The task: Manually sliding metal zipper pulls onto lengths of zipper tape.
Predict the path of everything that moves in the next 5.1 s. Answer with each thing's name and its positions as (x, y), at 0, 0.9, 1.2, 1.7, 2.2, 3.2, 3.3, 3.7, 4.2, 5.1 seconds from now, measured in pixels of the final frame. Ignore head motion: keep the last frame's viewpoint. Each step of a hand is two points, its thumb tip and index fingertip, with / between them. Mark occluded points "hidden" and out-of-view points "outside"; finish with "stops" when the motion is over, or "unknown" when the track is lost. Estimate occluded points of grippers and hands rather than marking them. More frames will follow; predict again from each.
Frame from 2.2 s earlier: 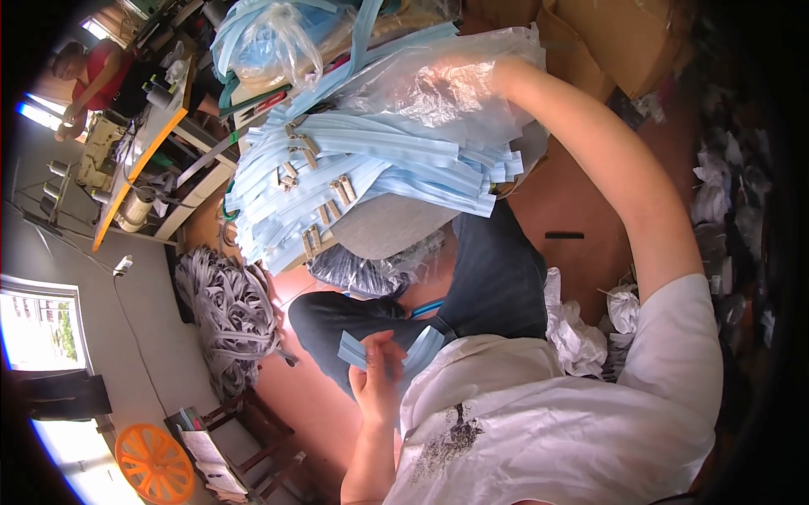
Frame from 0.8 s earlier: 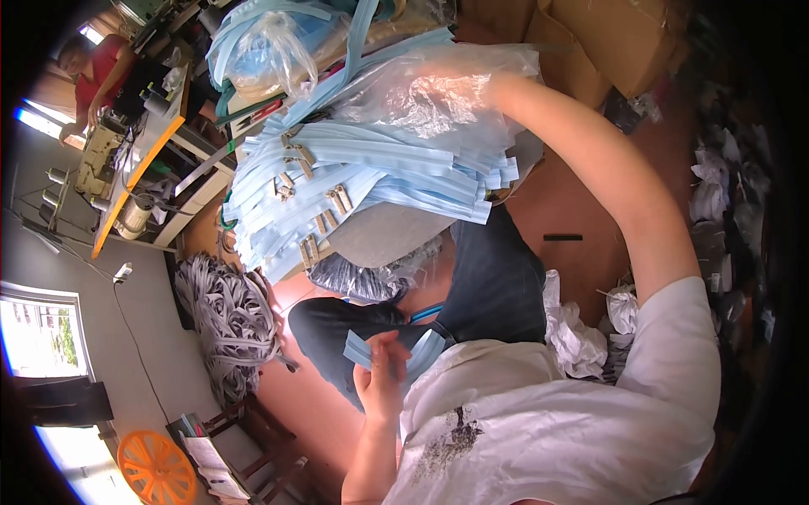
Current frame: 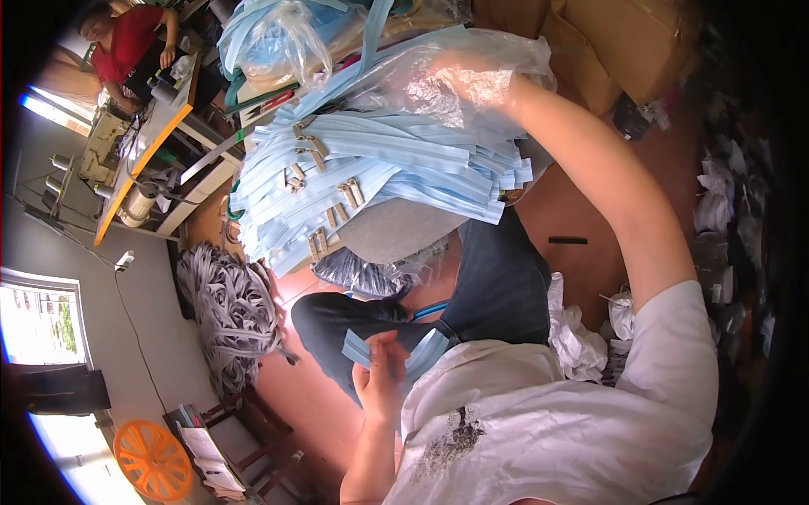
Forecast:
light blue zipper tape: (412, 361) (412, 362) (415, 357) (433, 342) (396, 349) (388, 363) (390, 361) (409, 333) (419, 340) (418, 343)
metal zipper pull: hidden hidden hidden (508, 253) (428, 310) (449, 298) (450, 298) (454, 301) (443, 315) (432, 329)
clear plastic bag: (449, 82) (450, 84) (456, 77) (501, 138) (501, 138) (501, 138) (501, 138) (501, 138) (501, 138) hidden
left hand: (376, 344)/(392, 335) (377, 346)/(395, 338) (390, 339)/(397, 335) (435, 328)/(432, 307) (424, 333)/(416, 319) (355, 353)/(394, 325) (345, 360)/(395, 323) (405, 348)/(404, 341) (419, 351)/(415, 341) (415, 348)/(419, 345)
right hand: (435, 75)/(423, 72) (433, 69)/(427, 58) (497, 60)/(479, 45) (522, 236)/(504, 231) (440, 311)/(424, 301) (457, 295)/(449, 309) (460, 294)/(449, 309) (465, 297)/(449, 311) (446, 318)/(436, 323) (436, 336)/(436, 330)

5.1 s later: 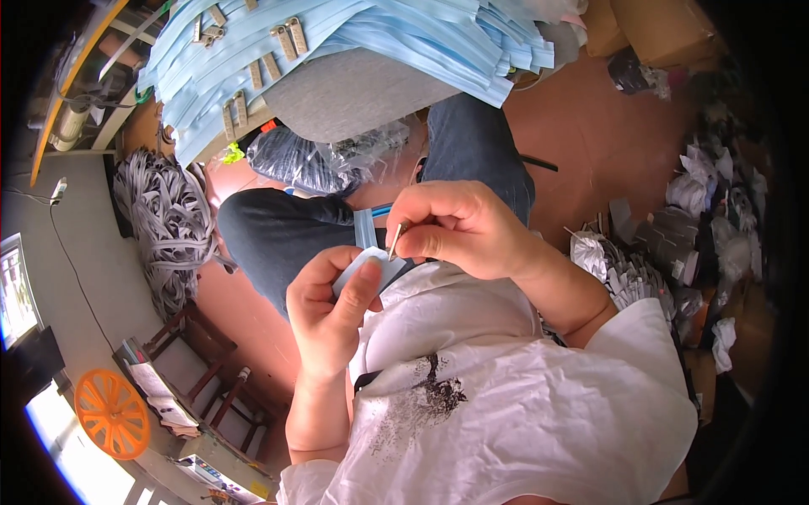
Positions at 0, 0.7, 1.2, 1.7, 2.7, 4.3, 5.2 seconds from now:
light blue zipper tape: (372, 259) (379, 258) (372, 255) (356, 239) (364, 238) (379, 248) (375, 260)
metal zipper pull: (394, 241) (390, 229) (380, 237) (346, 222) (371, 262) hidden hidden
left hand: (368, 267)/(372, 261) (367, 263)/(379, 258) (366, 262)/(372, 258) (358, 261)/(362, 245) (360, 259)/(356, 254) (367, 263)/(373, 243) (332, 243)/(346, 232)
right hand: (400, 251)/(399, 242) (398, 244)/(397, 235) (389, 254)/(395, 239) (392, 242)/(380, 225) (386, 271)/(394, 252) (382, 286)/(391, 258) (424, 178)/(398, 174)

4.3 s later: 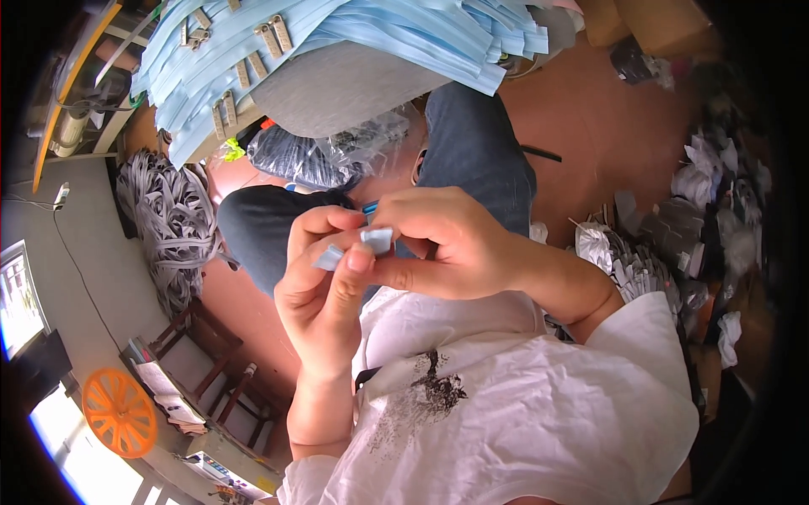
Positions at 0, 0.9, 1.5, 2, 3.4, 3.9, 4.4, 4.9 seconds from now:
light blue zipper tape: (369, 242) (369, 255) (369, 259) (363, 265) (368, 263) (369, 260) (361, 272) (360, 270)
metal zipper pull: hidden hidden (418, 193) (381, 171) (383, 207) (385, 213) (366, 241) (364, 238)
left hand: (356, 258)/(363, 238) (324, 238)/(340, 227) (327, 247)/(342, 237) (321, 252)/(337, 242) (332, 262)/(337, 246) (337, 259)/(341, 246) (355, 265)/(345, 253) (355, 265)/(343, 256)
right hand: (373, 281)/(382, 253) (418, 171)/(392, 167) (422, 172)/(394, 187) (419, 173)/(395, 166) (400, 197)/(368, 194) (397, 208)/(377, 212) (378, 225)/(363, 231) (375, 224)/(366, 227)

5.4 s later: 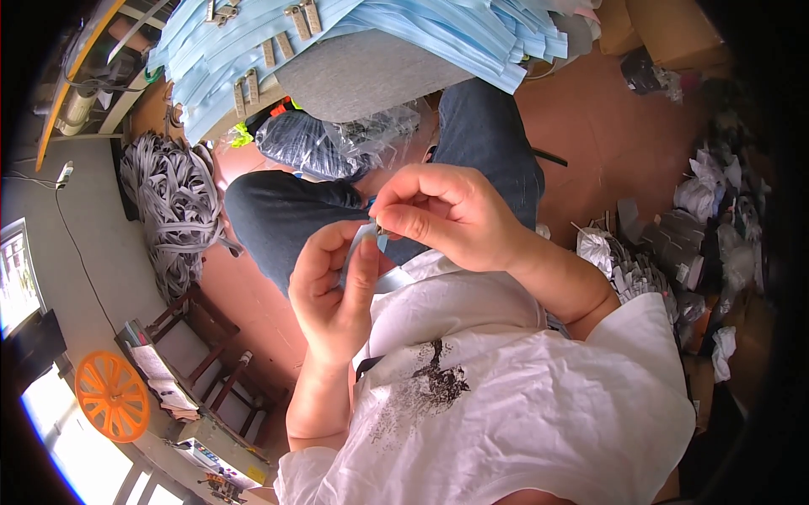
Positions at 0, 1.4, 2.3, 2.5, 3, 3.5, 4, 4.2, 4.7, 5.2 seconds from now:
light blue zipper tape: (374, 256) (364, 222) (361, 233) (361, 232) (364, 234) (374, 234) (368, 235) (368, 226) (356, 219) (367, 217)
metal zipper pull: hidden hidden hidden hidden hidden hidden (373, 237) (371, 224) (351, 203) (359, 219)
metal zipper pull: (379, 230) (335, 238) (350, 237) (351, 237) (354, 238) (362, 257) (374, 274) (371, 257) (372, 257) (373, 250)
left hand: (370, 246)/(365, 228) (316, 243)/(330, 225) (332, 247)/(335, 226) (338, 249)/(340, 232) (347, 250)/(343, 233) (363, 264)/(351, 246) (372, 276)/(359, 260) (373, 271)/(359, 250) (377, 271)/(363, 247) (377, 263)/(365, 254)
right hand: (389, 221)/(381, 216) (383, 225)/(380, 218) (376, 243)/(376, 228) (377, 246)/(376, 229) (381, 246)/(370, 228) (386, 255)/(378, 239) (393, 273)/(384, 252) (392, 263)/(379, 240) (394, 264)/(386, 242) (392, 252)/(385, 236)

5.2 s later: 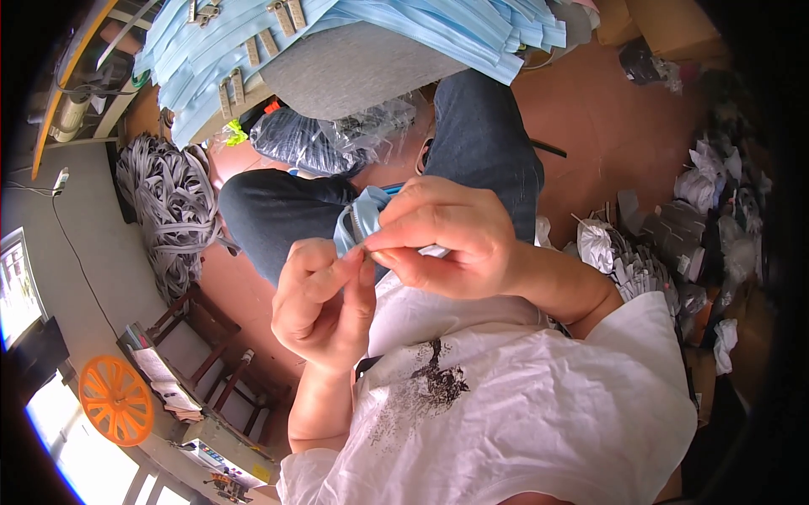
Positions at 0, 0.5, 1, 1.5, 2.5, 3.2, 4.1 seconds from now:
light blue zipper tape: (360, 217) (366, 219) (360, 224) (339, 229) outside hidden hidden
light blue zipper tape: hidden hidden hidden hidden outside outside (315, 266)
metal zipper pull: (365, 252) (371, 270) (386, 268) (372, 244) hidden hidden hidden
left hand: (371, 264)/(358, 257) (364, 272)/(351, 270) (335, 227)/(343, 218) (256, 194)/(274, 199) (279, 120)/(248, 85) (315, 184)/(305, 167) (217, 225)/(258, 161)
right hand: (385, 255)/(377, 239) (387, 285)/(372, 251) (375, 258)/(372, 249) (388, 266)/(372, 256) outside unknown

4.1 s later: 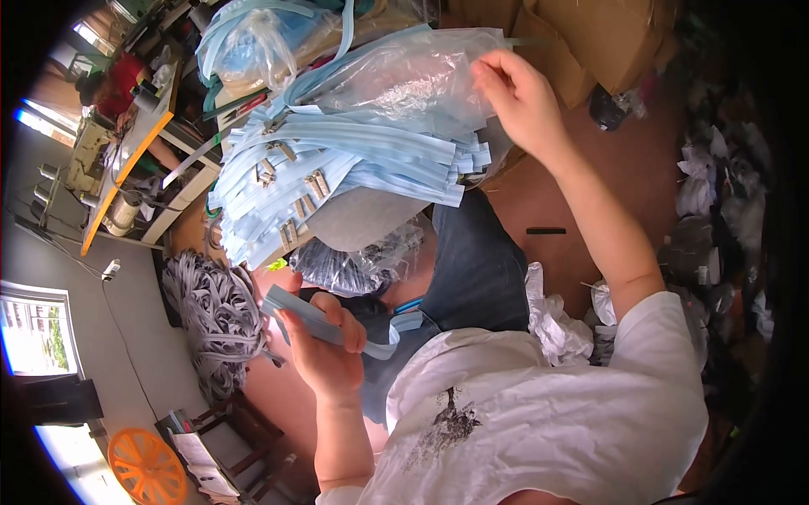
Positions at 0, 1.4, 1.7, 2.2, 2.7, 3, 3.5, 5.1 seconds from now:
light blue zipper tape: (348, 338) (365, 304) (359, 309) (359, 309) (369, 310) (363, 316) (376, 308) (374, 317)
clear plastic bag: (415, 82) (414, 73) (406, 75) (410, 76) (402, 76) (389, 79) (404, 70) (409, 69)
left hand: (287, 312)/(310, 277) (340, 303)/(353, 288) (338, 308)/(351, 291) (339, 310)/(352, 290) (351, 320)/(360, 292) (319, 335)/(360, 313) (361, 325)/(364, 318) (353, 317)/(359, 314)
right hand: (471, 87)/(467, 81) (333, 98)/(317, 96) (326, 98)/(309, 99) (340, 72)/(337, 70) (364, 77)/(351, 71) (360, 78)/(355, 77) (358, 77)/(351, 71) (385, 55)/(384, 52)

